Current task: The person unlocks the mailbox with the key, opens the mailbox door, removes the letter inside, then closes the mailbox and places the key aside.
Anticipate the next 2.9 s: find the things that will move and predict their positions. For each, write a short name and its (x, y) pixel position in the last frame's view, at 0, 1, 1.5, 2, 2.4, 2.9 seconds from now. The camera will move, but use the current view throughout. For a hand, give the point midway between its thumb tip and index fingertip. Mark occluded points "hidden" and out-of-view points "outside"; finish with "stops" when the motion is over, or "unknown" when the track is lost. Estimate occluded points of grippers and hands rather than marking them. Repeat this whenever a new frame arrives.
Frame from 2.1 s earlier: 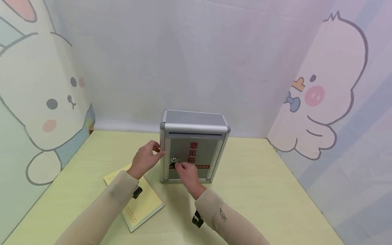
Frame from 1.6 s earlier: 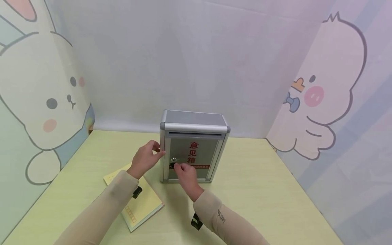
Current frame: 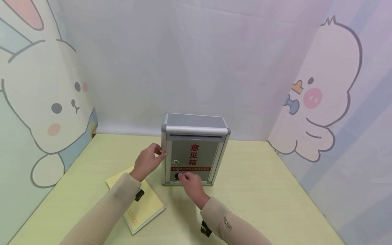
bunch of black-headed keys: (178, 176) (180, 181) (180, 186) (182, 190) (183, 195) (184, 200)
right hand: (179, 181) (183, 187) (184, 191) (183, 193) (186, 199) (189, 202)

